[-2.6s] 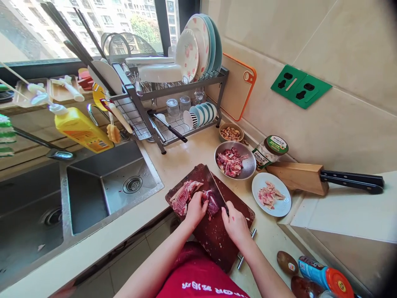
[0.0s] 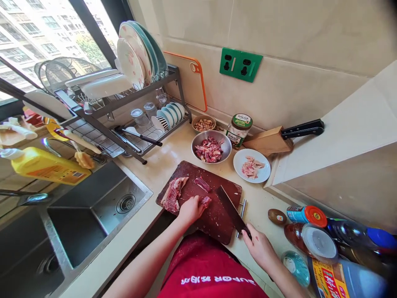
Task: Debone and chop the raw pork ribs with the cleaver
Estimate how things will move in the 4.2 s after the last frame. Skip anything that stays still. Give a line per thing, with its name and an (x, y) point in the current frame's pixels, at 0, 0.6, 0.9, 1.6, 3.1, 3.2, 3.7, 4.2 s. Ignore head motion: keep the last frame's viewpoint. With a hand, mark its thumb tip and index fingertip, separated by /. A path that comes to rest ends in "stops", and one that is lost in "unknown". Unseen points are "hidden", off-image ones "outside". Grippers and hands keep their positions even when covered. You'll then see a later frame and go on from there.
steel cleaver with black handle: (234, 215) (226, 216) (220, 213) (216, 210) (206, 201) (213, 210) (227, 214) (222, 211)
left hand: (204, 204)/(201, 204) (202, 203)/(202, 202) (202, 211)/(200, 207) (203, 206)/(204, 202) (198, 210)/(198, 207) (197, 209)/(198, 206) (200, 209)/(201, 205) (203, 210)/(201, 205)
right hand: (243, 230)/(241, 231) (236, 231)/(235, 234) (229, 227)/(228, 228) (226, 224)/(226, 226) (216, 216)/(216, 219) (222, 222)/(222, 225) (237, 227)/(236, 231) (230, 226)/(231, 231)

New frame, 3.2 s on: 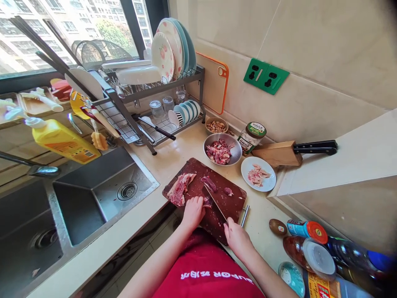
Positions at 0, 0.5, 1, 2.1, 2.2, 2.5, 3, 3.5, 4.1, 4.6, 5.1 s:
steel cleaver with black handle: (218, 209) (232, 215) (227, 212) (226, 217) (226, 216) (229, 220) (226, 218) (230, 219) (226, 213) (225, 214) (228, 215)
left hand: (202, 207)/(203, 204) (205, 207)/(207, 203) (208, 208)/(207, 203) (202, 205)/(203, 204) (201, 204)/(202, 205) (201, 202)/(201, 203) (203, 201)/(203, 201) (206, 198)/(207, 200) (204, 192)/(204, 196) (203, 188)/(201, 188) (204, 195)/(205, 197)
right hand: (226, 223)/(226, 226) (241, 229)/(239, 234) (235, 228)/(234, 233) (233, 232)/(232, 237) (235, 231)/(233, 236) (240, 234)/(237, 237) (240, 227)/(239, 231) (241, 232)/(240, 237) (238, 227)/(238, 232) (237, 227)/(236, 232) (238, 227)/(235, 230)

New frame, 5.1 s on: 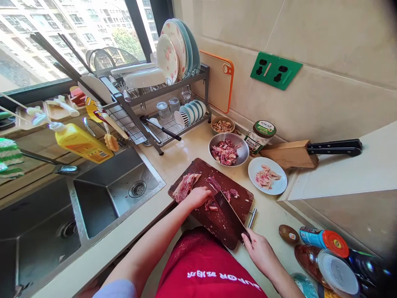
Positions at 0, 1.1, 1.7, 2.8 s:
steel cleaver with black handle: (234, 219) (242, 225) (236, 223) (237, 223)
left hand: (209, 197)/(210, 198) (212, 212)/(215, 213) (211, 210)/(216, 208) (212, 209)/(216, 204)
right hand: (243, 232)/(241, 234) (253, 237)/(252, 242) (253, 236)/(252, 240) (255, 234)/(253, 238)

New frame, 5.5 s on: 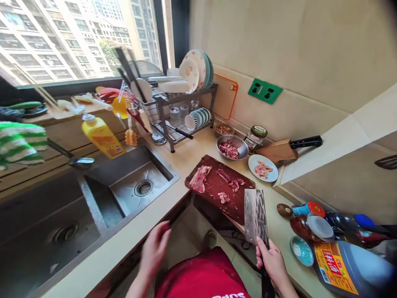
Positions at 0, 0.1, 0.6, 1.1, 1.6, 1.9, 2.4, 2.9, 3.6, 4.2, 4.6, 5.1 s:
steel cleaver with black handle: (257, 228) (267, 224) (254, 202) (231, 187) (236, 178) (225, 186) (229, 191) (259, 193) (260, 188) (257, 163) (254, 192) (243, 174)
small dark red pork chunk: (223, 197) (223, 197) (225, 186) (226, 187) (226, 187) (226, 187) (226, 190) (231, 185) (244, 168) hidden hidden hidden
narrow strip of pork: (223, 175) (223, 175) (223, 175) (223, 175) (223, 175) (223, 175) (223, 175) (223, 175) (223, 175) (224, 173) (229, 178) (230, 183)
right hand: (257, 237)/(258, 249) (266, 234)/(268, 246) (260, 213)/(256, 216) (241, 199)/(238, 200) (245, 194)/(241, 194) (234, 198)/(232, 199) (238, 202)/(235, 202) (259, 197)/(260, 201) (259, 190)/(259, 193) (259, 170)/(259, 172) (258, 198)/(254, 197) (252, 187)/(248, 187)

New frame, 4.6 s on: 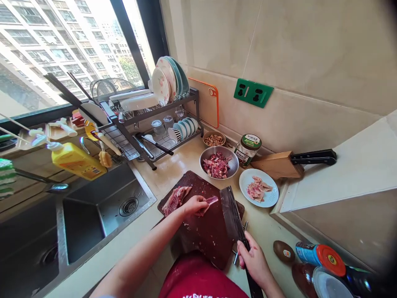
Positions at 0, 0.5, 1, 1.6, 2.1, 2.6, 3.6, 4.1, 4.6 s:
steel cleaver with black handle: (236, 226) (219, 204) (220, 213) (208, 206) (225, 225) (210, 213) (203, 218) (234, 241) (230, 245)
narrow strip of pork: (209, 203) (209, 210) (208, 208) (204, 213) (205, 214) (203, 216) (198, 216) (198, 216) (216, 220)
left hand: (207, 206)/(206, 207) (205, 216)/(204, 212) (205, 213)/(208, 210) (201, 220)/(203, 215) (203, 222)/(203, 218) (203, 224)/(203, 218) (192, 227)/(192, 223) (194, 208)/(195, 202) (214, 233)/(217, 216)
right hand: (237, 240)/(238, 232) (225, 227)/(223, 224) (229, 232)/(226, 232) (217, 222)/(216, 223) (234, 242)/(232, 245) (219, 229)/(218, 225) (214, 232)/(214, 235) (237, 251)/(238, 261) (231, 252)/(233, 261)

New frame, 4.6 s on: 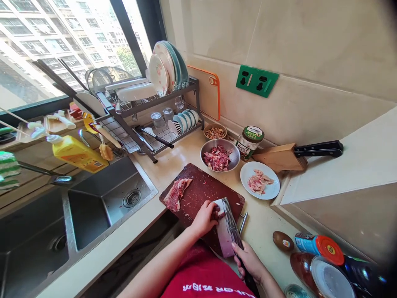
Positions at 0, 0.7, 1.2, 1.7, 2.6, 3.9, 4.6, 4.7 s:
steel cleaver with black handle: (231, 235) (239, 193) (233, 219) (236, 224) (226, 213) (218, 208) (219, 215) (226, 213)
large slab of raw pork ribs: (177, 194) (177, 194) (187, 189) (204, 202) (202, 201) (204, 212) (187, 206) (187, 210)
left hand: (216, 224)/(219, 207) (198, 169)/(197, 164) (187, 194)/(185, 190) (212, 205)/(217, 195) (211, 202)/(212, 197) (207, 199)/(210, 197) (195, 186)/(199, 180) (200, 187)/(207, 184)
right hand: (232, 242)/(234, 250) (238, 200)/(242, 207) (234, 230)/(235, 236) (239, 238)/(236, 243) (231, 230)/(228, 235) (220, 213)/(218, 217) (228, 229)/(226, 233) (232, 233)/(230, 238)

